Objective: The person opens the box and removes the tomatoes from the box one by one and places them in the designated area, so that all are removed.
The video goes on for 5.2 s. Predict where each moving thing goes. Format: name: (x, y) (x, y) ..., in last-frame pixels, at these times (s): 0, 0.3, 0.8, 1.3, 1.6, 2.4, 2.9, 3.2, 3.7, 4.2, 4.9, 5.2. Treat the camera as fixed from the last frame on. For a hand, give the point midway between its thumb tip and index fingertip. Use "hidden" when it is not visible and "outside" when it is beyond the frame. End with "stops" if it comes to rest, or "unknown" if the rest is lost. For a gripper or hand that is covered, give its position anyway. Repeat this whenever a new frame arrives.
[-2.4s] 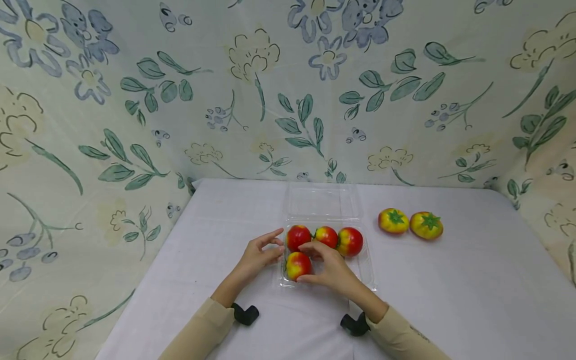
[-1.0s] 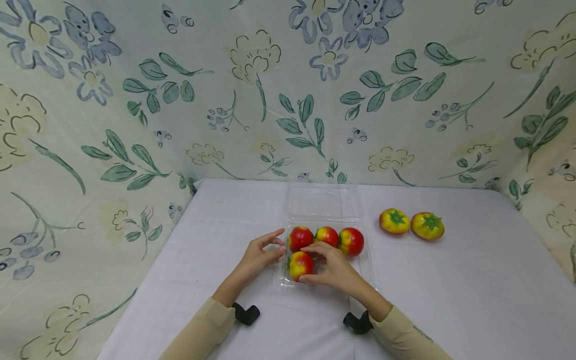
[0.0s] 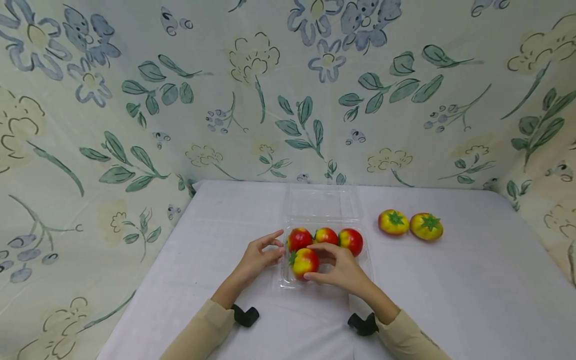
red and yellow tomato: (305, 263) (307, 263) (314, 261) (321, 258) (325, 256) (334, 254) (342, 252) (347, 250) (359, 245) (373, 241) (391, 236) (400, 234)
right hand: (311, 262) (315, 262) (323, 260) (330, 256) (336, 255) (346, 254) (352, 252) (358, 250) (372, 246) (384, 242) (404, 238) (413, 237)

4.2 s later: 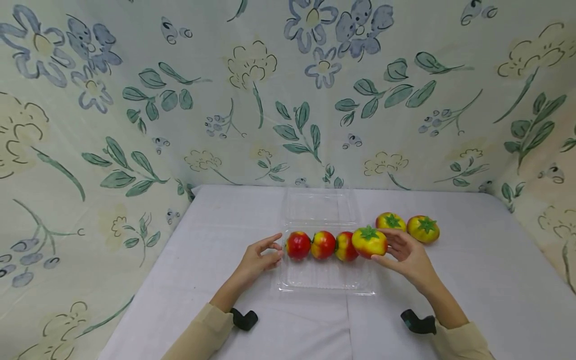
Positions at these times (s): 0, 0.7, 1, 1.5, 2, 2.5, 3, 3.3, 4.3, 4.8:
red and yellow tomato: (370, 243) (387, 238) (396, 236) (408, 233) (420, 230) (432, 228) (443, 229) (448, 230) (458, 232) (461, 233)
right hand: (381, 244) (400, 240) (409, 239) (421, 236) (433, 233) (444, 231) (457, 232) (462, 233) (472, 233) (474, 235)

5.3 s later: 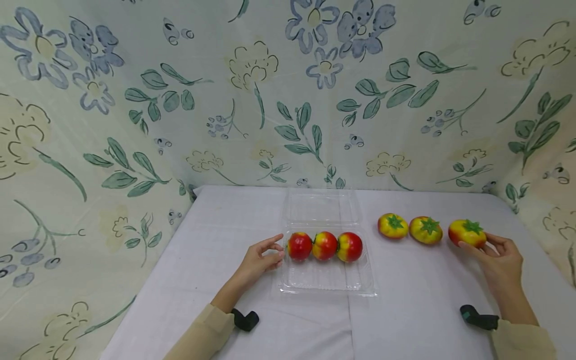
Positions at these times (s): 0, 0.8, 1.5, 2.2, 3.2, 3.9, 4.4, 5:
right hand: (479, 236) (480, 235) (478, 235) (479, 235) (480, 236) (480, 228) (474, 224) (458, 223)

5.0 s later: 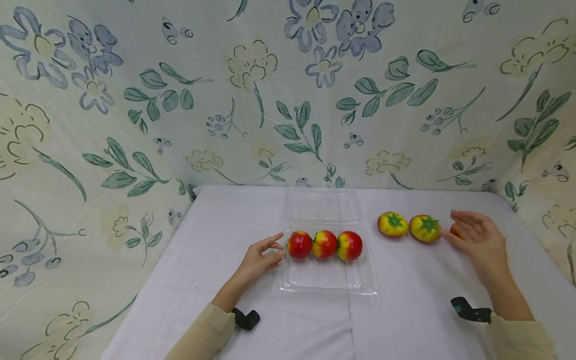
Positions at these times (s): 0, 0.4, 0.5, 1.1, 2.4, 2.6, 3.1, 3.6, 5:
right hand: (458, 221) (437, 225) (430, 225) (405, 232) (370, 242) (366, 242) (360, 243) (357, 245) (353, 247)

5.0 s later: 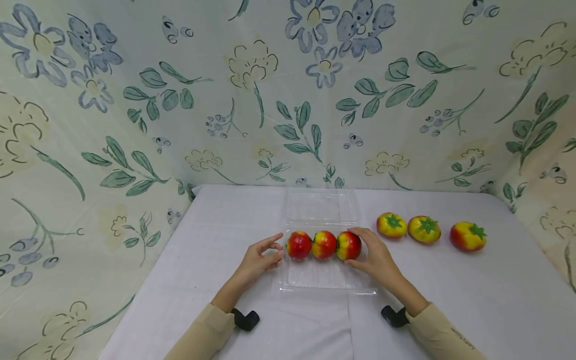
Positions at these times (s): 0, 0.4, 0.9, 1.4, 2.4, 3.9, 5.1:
red and yellow tomato: (348, 246) (348, 246) (349, 246) (350, 245) (350, 243) (353, 243) (359, 240)
right hand: (352, 247) (352, 248) (352, 248) (354, 247) (356, 245) (360, 244) (368, 240)

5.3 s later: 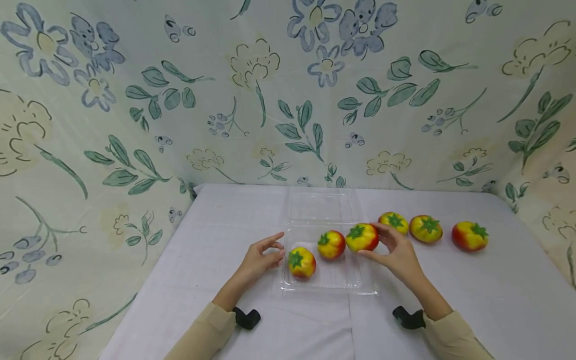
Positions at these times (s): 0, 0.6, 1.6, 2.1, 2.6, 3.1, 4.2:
red and yellow tomato: (363, 238) (370, 236) (381, 238) (387, 240) (391, 243) (395, 247) (400, 254)
right hand: (371, 239) (380, 236) (393, 236) (399, 238) (403, 242) (407, 244) (411, 253)

